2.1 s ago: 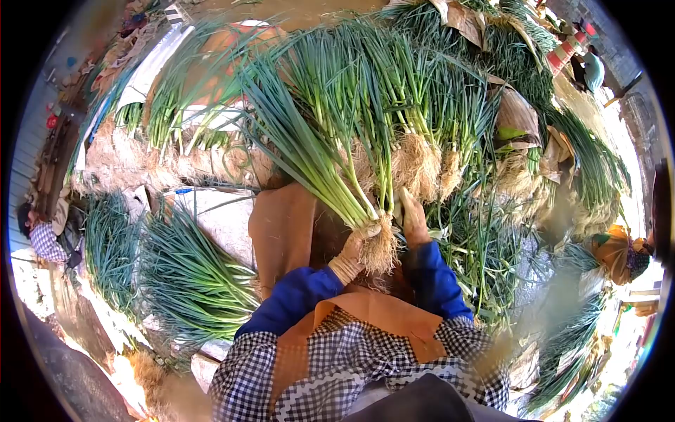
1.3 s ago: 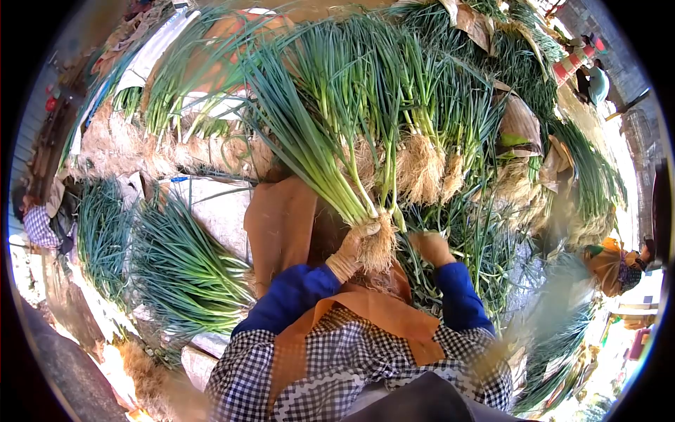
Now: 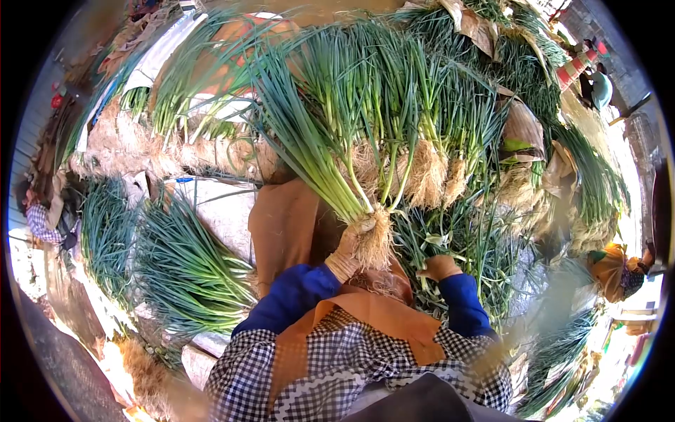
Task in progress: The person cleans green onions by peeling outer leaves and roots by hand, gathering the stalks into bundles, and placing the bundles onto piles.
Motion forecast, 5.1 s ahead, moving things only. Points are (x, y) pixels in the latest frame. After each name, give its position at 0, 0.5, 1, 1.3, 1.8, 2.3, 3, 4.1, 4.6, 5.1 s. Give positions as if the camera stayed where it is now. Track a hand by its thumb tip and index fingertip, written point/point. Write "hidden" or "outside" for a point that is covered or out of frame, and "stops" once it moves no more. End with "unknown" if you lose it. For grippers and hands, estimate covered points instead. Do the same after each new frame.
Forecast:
bunch of green onions: (324, 165) (321, 163) (324, 167) (332, 159) (305, 153) (314, 158) (309, 173) (274, 150) (306, 163) (305, 166)
clump of unpeeled green onions: (427, 121) (427, 121) (427, 121) (427, 121) (427, 102) (432, 140) (410, 108) (410, 108) (429, 137) (420, 125)
left hand: (372, 221)/(377, 211) (361, 217)/(368, 208) (367, 217)/(372, 207) (362, 226)/(381, 210) (351, 213)/(366, 193) (358, 221)/(375, 205) (360, 239)/(371, 227) (314, 215)/(331, 195) (369, 221)/(380, 206) (372, 223)/(383, 203)
right hand: (415, 263)/(421, 258) (392, 241)/(387, 236) (383, 222)/(387, 223) (423, 226)/(428, 222) (443, 141)/(442, 138) (433, 198)/(436, 189) (383, 123)/(381, 102) (458, 178)/(464, 185) (415, 167)/(419, 167) (411, 160)/(402, 155)

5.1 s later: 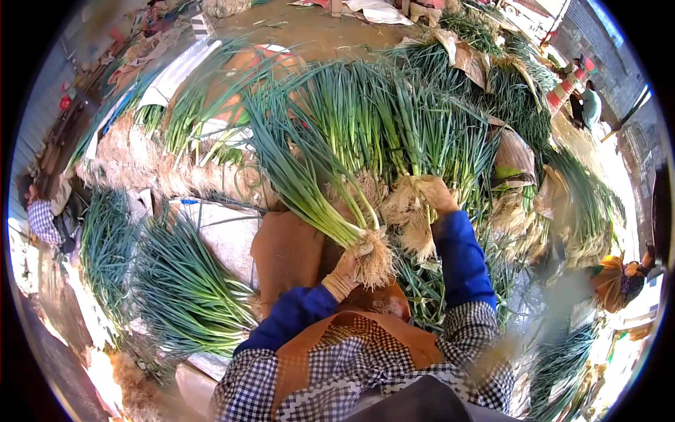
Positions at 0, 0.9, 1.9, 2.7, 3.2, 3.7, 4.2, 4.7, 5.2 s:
bunch of green onions: (311, 193) (328, 198) (327, 196) (327, 187) (319, 195) (322, 192) (320, 192) (303, 155) (316, 203)
clump of unpeeled green onions: (416, 156) (444, 183) (444, 183) (444, 183) (444, 183) (449, 188) (442, 189) (442, 189) (423, 196)
left hand: (372, 246)/(382, 229) (381, 243)/(388, 232) (380, 241)/(384, 232) (365, 242)/(372, 232) (357, 249)/(366, 238) (347, 244)/(370, 239) (359, 247)/(376, 235) (301, 210)/(325, 190) (376, 261)/(384, 247)
right hand: (407, 189)/(400, 185) (434, 243)/(441, 246) (396, 210)/(396, 209) (422, 175)/(422, 168) (520, 215)/(529, 204) (428, 216)/(422, 220) (378, 224)/(373, 215) (414, 266)/(417, 259) (410, 235)/(401, 231)

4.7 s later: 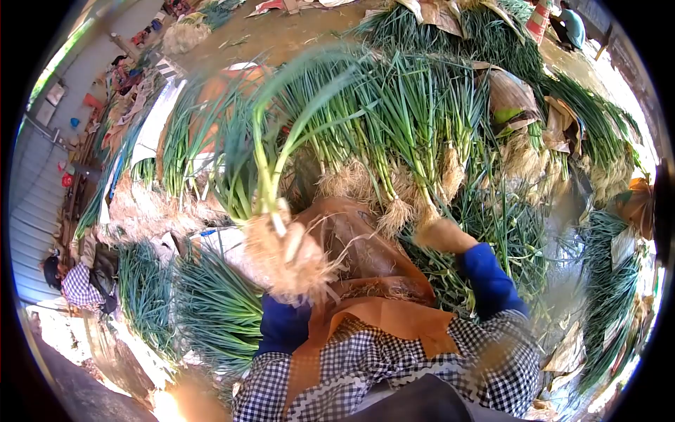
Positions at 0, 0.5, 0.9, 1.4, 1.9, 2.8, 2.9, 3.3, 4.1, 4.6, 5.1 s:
bunch of green onions: (256, 174) (305, 207) (313, 206) (315, 207) (318, 208) (316, 209) (315, 211) (314, 210) (318, 210) (312, 207) (313, 191)
clump of unpeeled green onions: (420, 156) (400, 171) (411, 168) (405, 168) (405, 168) (405, 168) (400, 174) (416, 160) stops
left hand: (271, 224)/(286, 200) (378, 248)/(384, 231) (387, 244)/(391, 231) (393, 247)/(398, 236) (393, 249)/(399, 240) (391, 248)/(396, 236) (393, 252)/(398, 239) (386, 246)/(391, 238) (389, 255)/(394, 236) (381, 249)/(387, 230) (363, 247)/(372, 233)
right hand: (426, 240)/(429, 232) (409, 211)/(400, 210) (403, 217)/(410, 218) (390, 206)/(403, 204) (424, 206)/(432, 213) (453, 217)/(446, 224) (449, 207)/(440, 214) (443, 247)/(443, 261) (392, 190)/(391, 192) (403, 228)/(400, 215) (407, 217)/(399, 209)

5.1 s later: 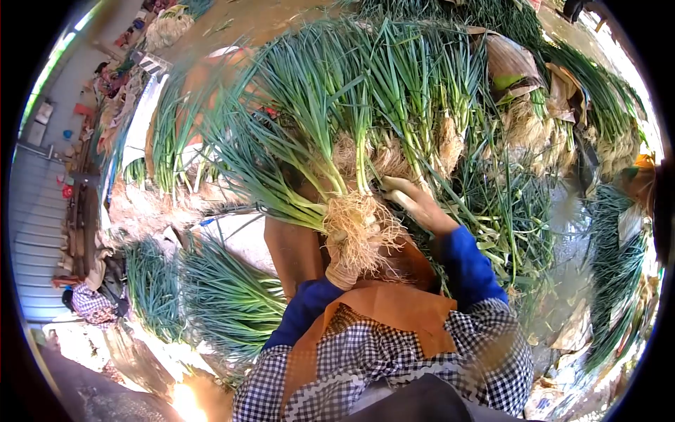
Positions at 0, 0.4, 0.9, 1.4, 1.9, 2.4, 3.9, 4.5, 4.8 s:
peeled green onion leaf: hidden hidden hidden hidden (380, 123) (451, 197) hidden hidden hidden
left hand: (355, 230)/(364, 215) (349, 231)/(358, 215) (352, 231)/(361, 215) (353, 231)/(362, 214) (360, 229)/(367, 206) (357, 228)/(363, 207) (356, 228)/(361, 212) (376, 219)/(382, 203) (357, 226)/(362, 203)
right hand: (400, 196)/(392, 187) (414, 252)/(428, 259) (362, 186)/(347, 189) (371, 142)/(371, 135) (373, 147)/(378, 144) (470, 221)/(478, 217) (419, 214)/(417, 214) (395, 191)/(393, 191) (430, 169)/(423, 174)

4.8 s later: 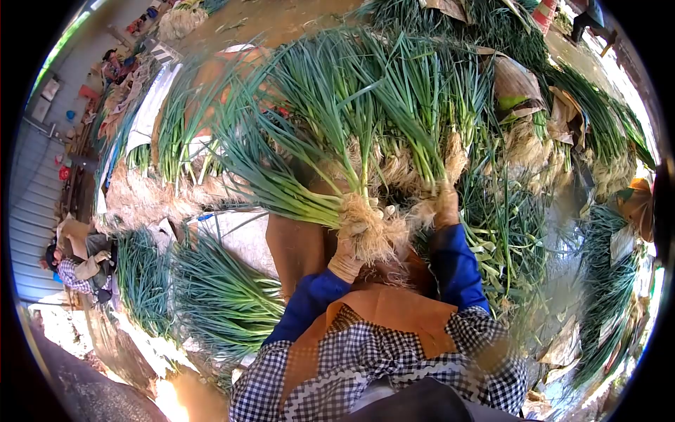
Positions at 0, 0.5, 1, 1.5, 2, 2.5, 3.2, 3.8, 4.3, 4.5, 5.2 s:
bunch of green onions: (304, 179) (307, 181) (302, 181) (244, 143) (251, 142) (129, 214) (144, 322) (238, 327) stops
loose green onion leaf: hidden hidden hidden hidden hidden hidden hidden hidden (196, 296) (201, 293) (114, 331)
left hand: (367, 227)/(373, 206) (371, 225)/(379, 209) (365, 228)/(371, 207) (228, 175)/(276, 152) (184, 169)/(259, 131) (29, 263)/(27, 237) (161, 331)/(153, 320) (267, 350)/(265, 346) (195, 308)/(186, 299) (198, 304)/(196, 298) (115, 341)/(113, 342)
right hand: (437, 179)/(429, 184) (413, 188)/(405, 184) (388, 195)/(378, 188) (474, 212)/(466, 232) (291, 141)/(280, 128) (431, 168)/(427, 173) (427, 171)/(424, 179) (420, 188)/(417, 193) (372, 190)/(376, 198) (360, 190)/(366, 197) (255, 255)/(262, 259)

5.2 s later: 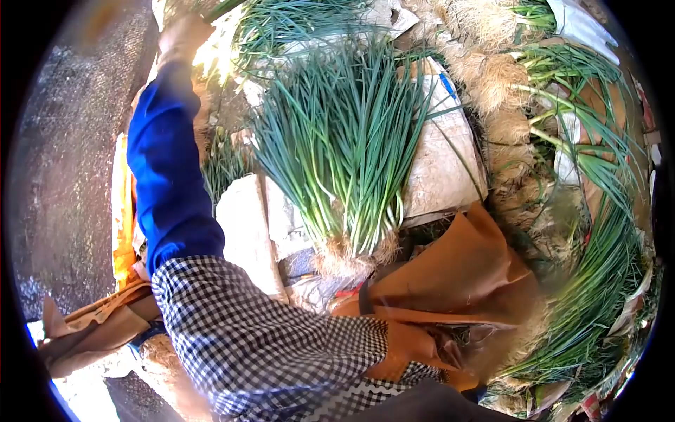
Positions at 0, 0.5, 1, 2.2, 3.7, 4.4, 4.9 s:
left hand: (205, 17)/(200, 15) (329, 158)/(312, 152) (311, 151)/(311, 152) (324, 234)/(324, 226) (320, 240)/(317, 226) (314, 273)/(310, 262) (320, 269)/(318, 266)
right hand: (469, 254)/(460, 253) (457, 271)/(449, 268) (472, 301)/(464, 298) (481, 379)/(476, 373) (338, 225)/(308, 219) (352, 225)/(323, 222) (346, 225)/(318, 224)

